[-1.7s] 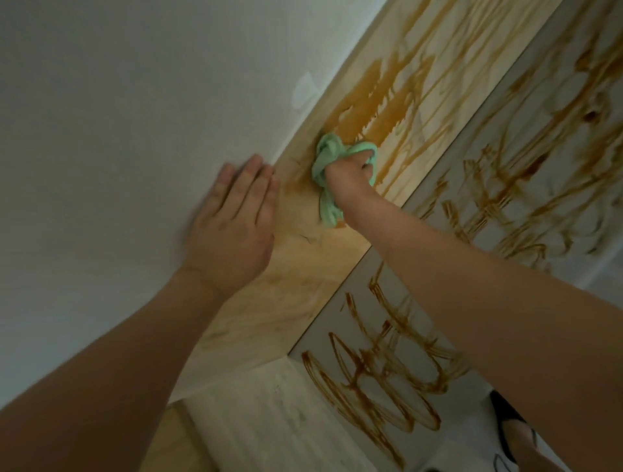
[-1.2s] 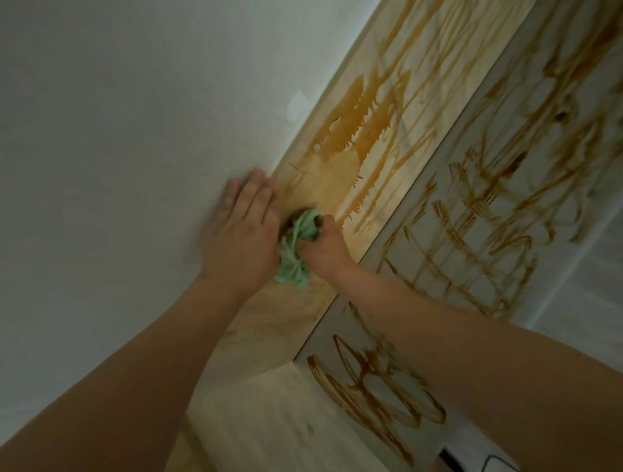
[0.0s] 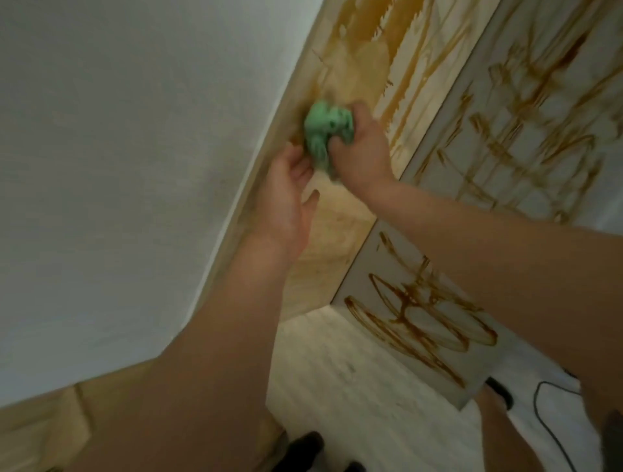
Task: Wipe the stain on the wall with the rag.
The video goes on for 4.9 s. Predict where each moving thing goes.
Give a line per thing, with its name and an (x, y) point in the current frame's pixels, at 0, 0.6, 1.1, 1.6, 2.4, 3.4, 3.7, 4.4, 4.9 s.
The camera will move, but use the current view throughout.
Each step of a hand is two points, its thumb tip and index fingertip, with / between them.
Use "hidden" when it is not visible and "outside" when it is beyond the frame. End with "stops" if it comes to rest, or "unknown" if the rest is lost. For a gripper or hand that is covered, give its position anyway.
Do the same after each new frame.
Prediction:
green rag: (326, 129) (309, 113) (357, 33) outside (379, 115) (398, 137) (412, 153) (419, 128) outside
left hand: (293, 152)/(313, 152) (260, 156)/(265, 168) (306, 79)/(316, 56) (321, 74)/(330, 15) (341, 66)/(350, 16) (347, 68)/(348, 23) (342, 71)/(347, 30) (340, 69)/(348, 23) (340, 69)/(351, 26)
right hand: (339, 136)/(338, 120) (313, 140)/(316, 97) (358, 59)/outside outside (369, 133)/(384, 115) (385, 143)/(398, 135) (413, 134)/(408, 155) (431, 102)/(413, 126) outside

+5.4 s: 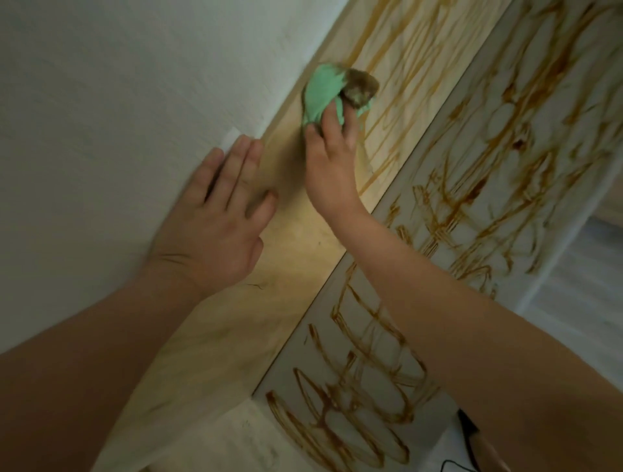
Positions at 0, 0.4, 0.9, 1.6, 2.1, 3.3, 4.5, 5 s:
green rag: (336, 93) (373, 187) (351, 170) (359, 259) (339, 225) outside (398, 25) (391, 29)
left hand: (255, 223)/(265, 187) (256, 225)/(267, 184) (254, 222)/(267, 184) (276, 249)/(272, 204) (235, 213)/(255, 215) outside (349, 3)/(354, 14) (352, 17)/(348, 15)
right hand: (314, 127)/(327, 100) (370, 178)/(359, 191) (342, 170)/(356, 162) (345, 251)/(351, 232) (375, 172)/(393, 170) outside (371, 55)/(366, 58) (348, 38)/(380, 21)

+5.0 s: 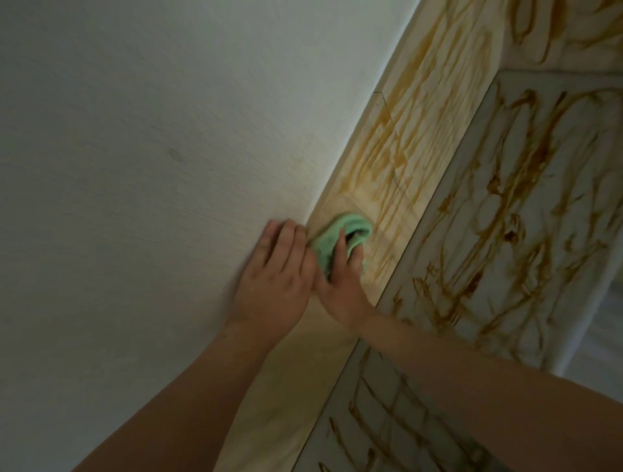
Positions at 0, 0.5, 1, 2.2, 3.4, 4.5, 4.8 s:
green rag: (341, 236) (372, 255) (390, 263) (407, 101) (412, 129) (423, 214) (434, 148)
left hand: (300, 264)/(301, 248) (344, 229)/(344, 176) (340, 231)/(351, 182) (333, 230)/(330, 220) (337, 227)/(337, 199) (376, 159)/(379, 141) (376, 167)/(377, 143)
right hand: (304, 260)/(335, 221) (363, 236)/(378, 243) (384, 249)/(380, 267) (383, 105)/(412, 88) (393, 129)/(410, 131) (425, 193)/(414, 216) (425, 136)/(431, 154)

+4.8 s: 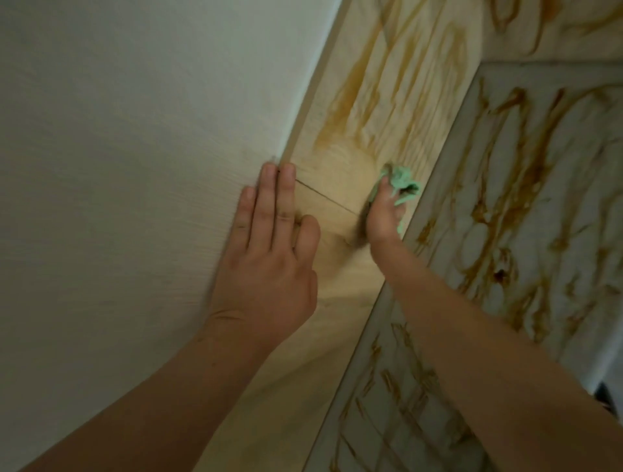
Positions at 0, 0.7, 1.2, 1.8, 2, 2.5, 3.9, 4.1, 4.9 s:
green rag: (396, 188) (371, 178) (381, 142) (357, 157) (363, 119) outside (414, 208) (426, 175) outside
left hand: (298, 262)/(297, 230) (302, 263)/(291, 244) (305, 264)/(291, 247) (311, 262)/(292, 236) (309, 267)/(291, 244) (358, 109)/(358, 79) (367, 100)/(353, 72) (364, 100)/(348, 79) (365, 88)/(348, 82)
right hand: (382, 178)/(395, 191) (344, 180)/(353, 170) (356, 135)/(379, 133) (334, 167)/(358, 148) (324, 132)/(372, 86) outside (417, 181)/(406, 201) (429, 147)/(415, 180) outside

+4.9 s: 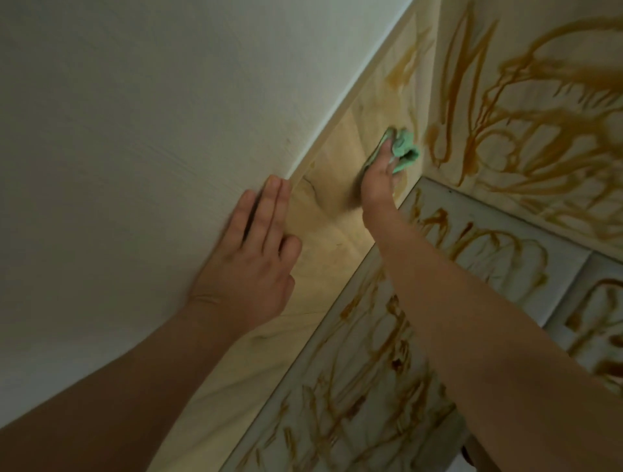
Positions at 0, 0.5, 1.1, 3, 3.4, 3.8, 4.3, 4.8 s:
green rag: (397, 150) (364, 118) (406, 78) hidden hidden (423, 195) (486, 238) (583, 377)
left hand: (285, 260)/(273, 248) (283, 261)/(274, 246) (326, 217)/(324, 180) (366, 124)/(363, 103) (365, 123)/(360, 109) (372, 125)/(362, 108) (440, 194)/(506, 195) (584, 359)/outside
right hand: (384, 143)/(391, 146) (331, 125)/(374, 115) (386, 92)/(395, 78) unknown

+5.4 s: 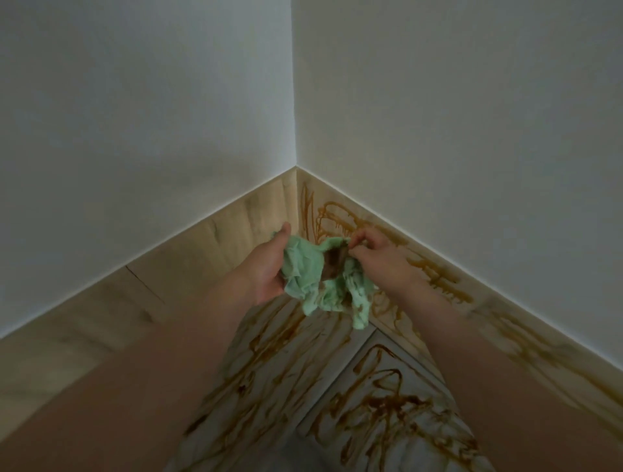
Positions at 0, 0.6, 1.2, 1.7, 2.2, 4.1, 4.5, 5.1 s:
green rag: (326, 275) (389, 276) (361, 261) (325, 253) (315, 240) hidden (320, 220) (310, 247)
left hand: (291, 224)/(313, 249) (376, 247)/(366, 260) (333, 264)/(336, 247) (321, 251)/(317, 254) (302, 233)/(296, 232) unknown
right hand: (354, 246)/(350, 247) (415, 257)/(420, 269) (405, 251)/(393, 255) (341, 214)/(347, 222) (339, 214)/(338, 206) (329, 192)/(336, 194) (332, 192)/(329, 197) (330, 198)/(327, 204)

